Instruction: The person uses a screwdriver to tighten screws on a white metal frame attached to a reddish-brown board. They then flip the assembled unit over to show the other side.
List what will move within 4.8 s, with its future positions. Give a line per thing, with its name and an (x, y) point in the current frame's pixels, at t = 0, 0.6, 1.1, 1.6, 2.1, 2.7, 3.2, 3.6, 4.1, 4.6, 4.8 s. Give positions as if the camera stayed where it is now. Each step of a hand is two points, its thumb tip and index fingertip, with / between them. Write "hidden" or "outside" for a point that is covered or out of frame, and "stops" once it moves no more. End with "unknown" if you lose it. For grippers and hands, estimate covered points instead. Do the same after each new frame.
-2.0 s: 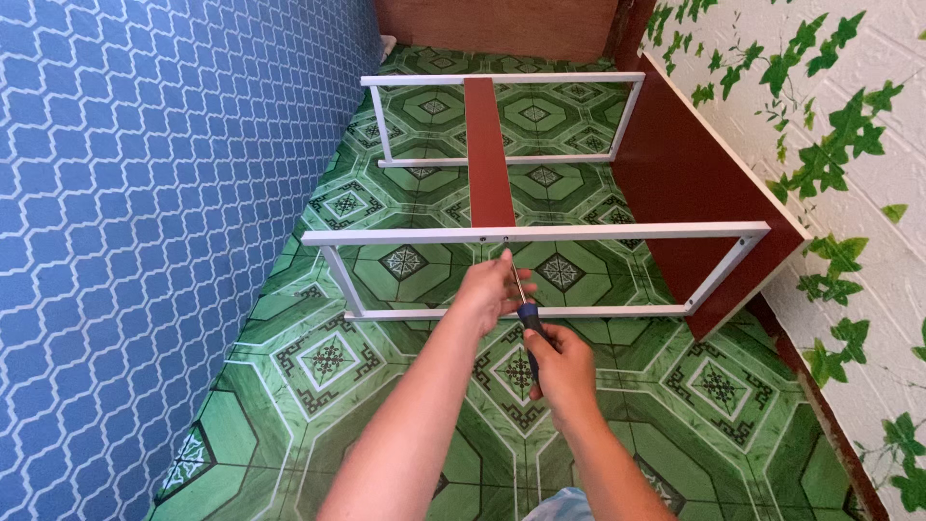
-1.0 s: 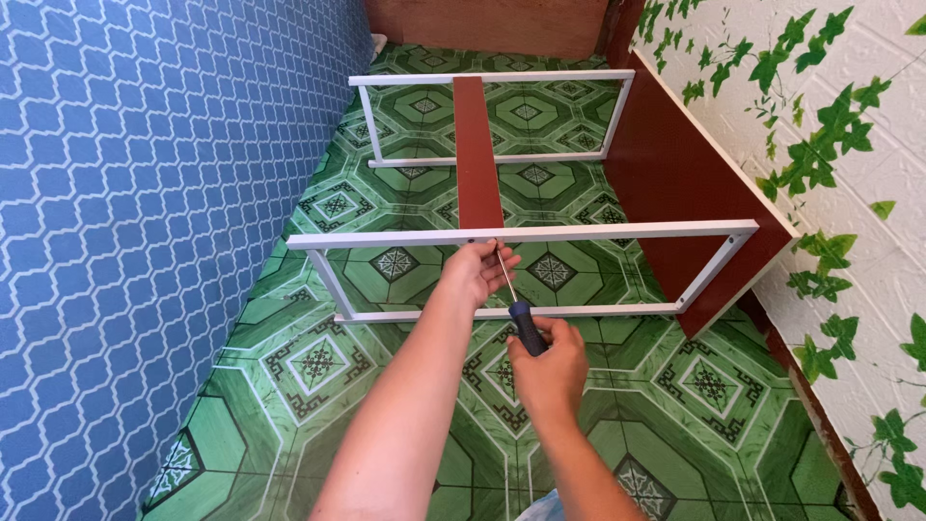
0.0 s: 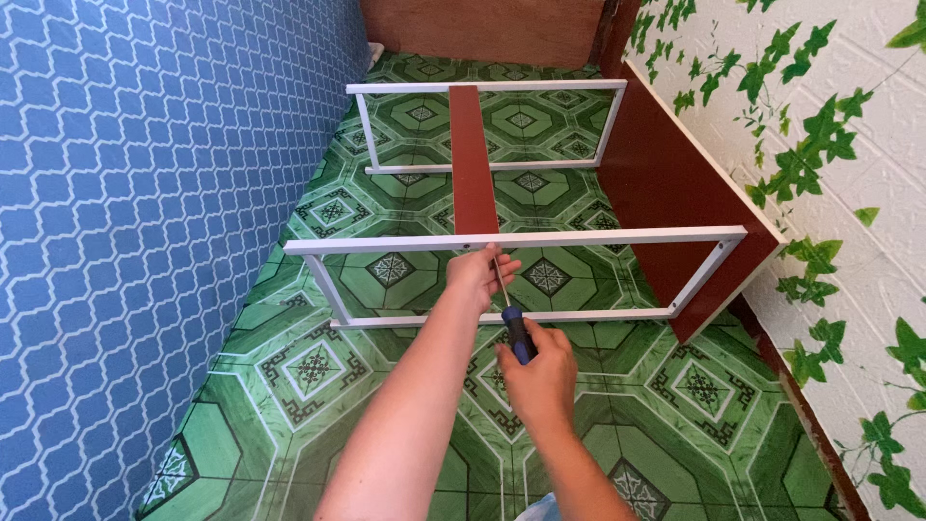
right hand: (501, 352)/(526, 324) (495, 353)/(519, 315) (505, 349)/(522, 321) (514, 323)/(501, 321) (519, 313)/(502, 315) (494, 333)/(523, 301) (502, 345)/(509, 304) (507, 352)/(511, 305) (492, 336)/(496, 315) (509, 353)/(512, 303) (491, 351)/(511, 313)

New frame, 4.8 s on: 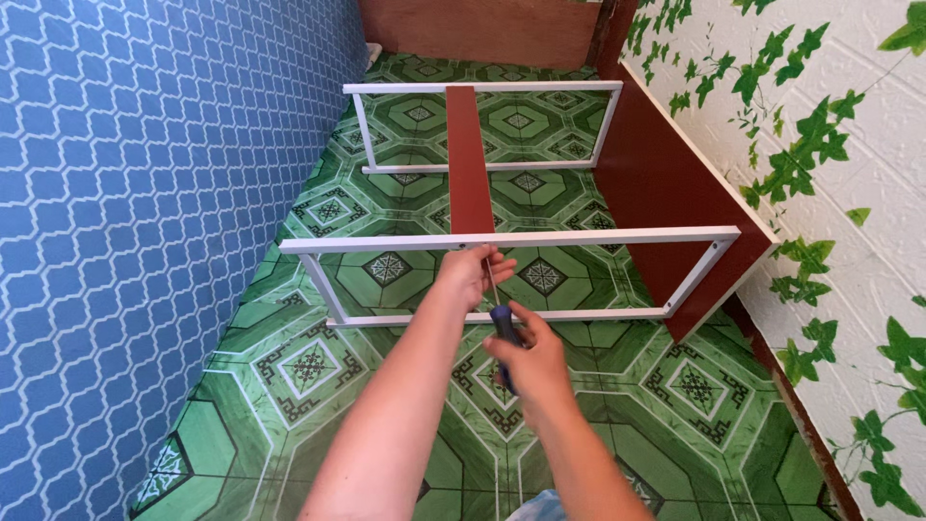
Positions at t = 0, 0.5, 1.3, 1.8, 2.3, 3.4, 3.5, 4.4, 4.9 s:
blue and black screwdriver: (503, 324) (503, 339) (467, 357) (389, 379) (389, 381) (477, 313) (476, 314) (480, 310) (483, 322)
left hand: (487, 244)/(496, 249) (481, 255)/(497, 258) (428, 315)/(429, 315) (357, 358)/(353, 355) (348, 361)/(348, 360) (441, 265)/(449, 220) (441, 271)/(451, 228) stops
right hand: (489, 346)/(509, 308) (486, 352)/(499, 314) (461, 378)/(471, 336) (384, 403)/(393, 365) (385, 405)/(394, 368) (475, 327)/(481, 303) (473, 330)/(480, 304) (479, 342)/(492, 300) (482, 306)/(471, 319)

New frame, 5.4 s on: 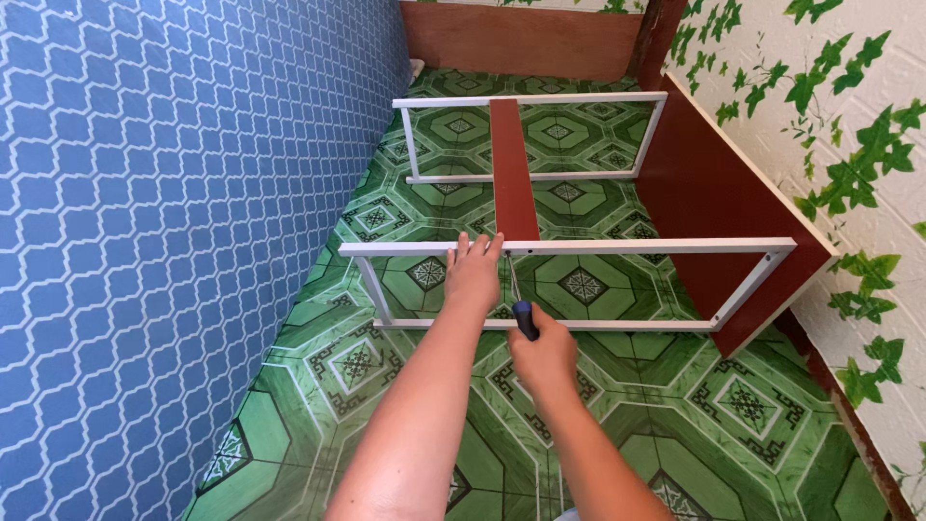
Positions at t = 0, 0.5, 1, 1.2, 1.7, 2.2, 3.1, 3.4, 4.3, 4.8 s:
left hand: (483, 275)/(498, 235) (519, 265)/(500, 269) (515, 264)/(508, 260) (515, 264)/(504, 272) (523, 272)/(491, 232) (527, 272)/(486, 236) (525, 280)/(491, 262) (520, 275)/(492, 265) (514, 264)/(505, 262) (515, 270)/(504, 267)
right hand: (512, 322)/(532, 292) (536, 342)/(539, 294) (547, 316)/(513, 314) (537, 312)/(515, 313) (515, 327)/(529, 306) (547, 307)/(519, 308) (535, 352)/(537, 297) (548, 316)/(519, 315) (548, 315)/(515, 311) (505, 337)/(530, 296)

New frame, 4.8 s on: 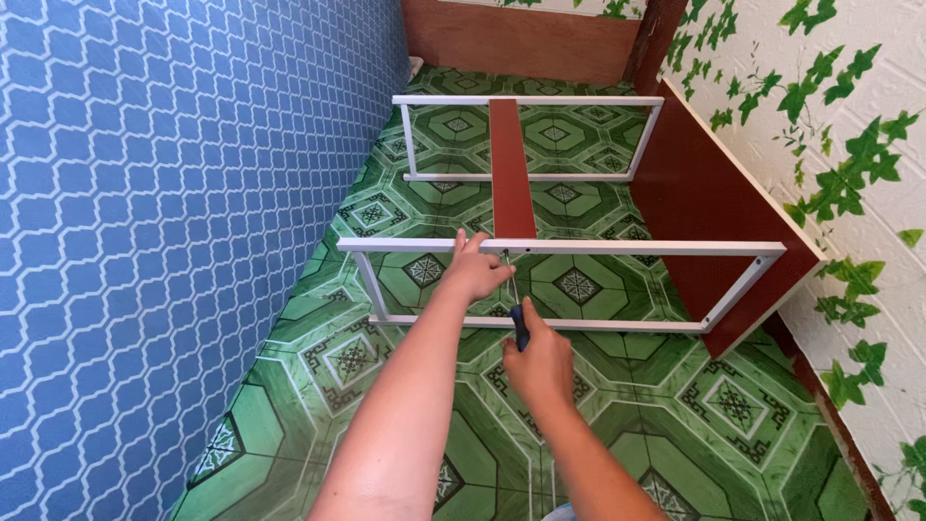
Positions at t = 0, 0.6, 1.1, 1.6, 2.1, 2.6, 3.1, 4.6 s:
blue and black screwdriver: (518, 317) (517, 333) (508, 322) (509, 335) (517, 322) (506, 333) (516, 333) (519, 323)
right hand: (501, 336)/(527, 297) (523, 320)/(512, 308) (489, 331)/(520, 305) (513, 329)/(507, 317) (500, 338)/(524, 308) (511, 329)/(499, 322) (530, 318)/(516, 322) (515, 331)/(522, 321)

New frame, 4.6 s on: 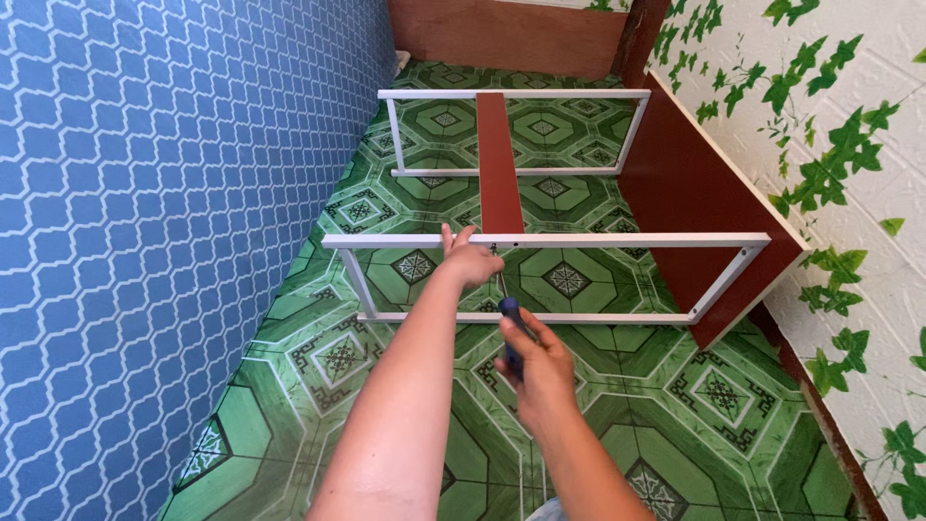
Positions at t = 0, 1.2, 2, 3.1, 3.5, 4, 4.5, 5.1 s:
right hand: (507, 326)/(514, 316) (523, 323)/(498, 319) (512, 324)/(492, 327) (503, 338)/(517, 318) (517, 325)/(490, 324) (525, 331)/(493, 324) (504, 338)/(517, 318) (507, 337)/(507, 319)

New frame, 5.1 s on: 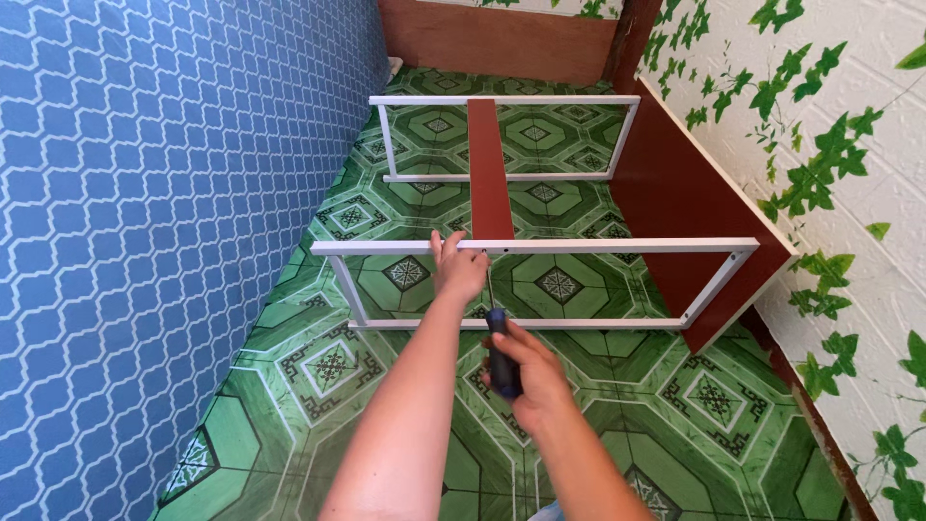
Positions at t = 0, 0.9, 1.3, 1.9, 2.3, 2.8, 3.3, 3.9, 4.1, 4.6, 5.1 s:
right hand: (499, 339)/(499, 321) (500, 338)/(512, 314) (511, 331)/(488, 330) (523, 328)/(509, 318) (496, 342)/(506, 328) (503, 342)/(491, 334) (519, 339)/(505, 342) (498, 340)/(499, 333) (501, 342)/(499, 332) (498, 340)/(509, 326) (520, 332)/(497, 326)

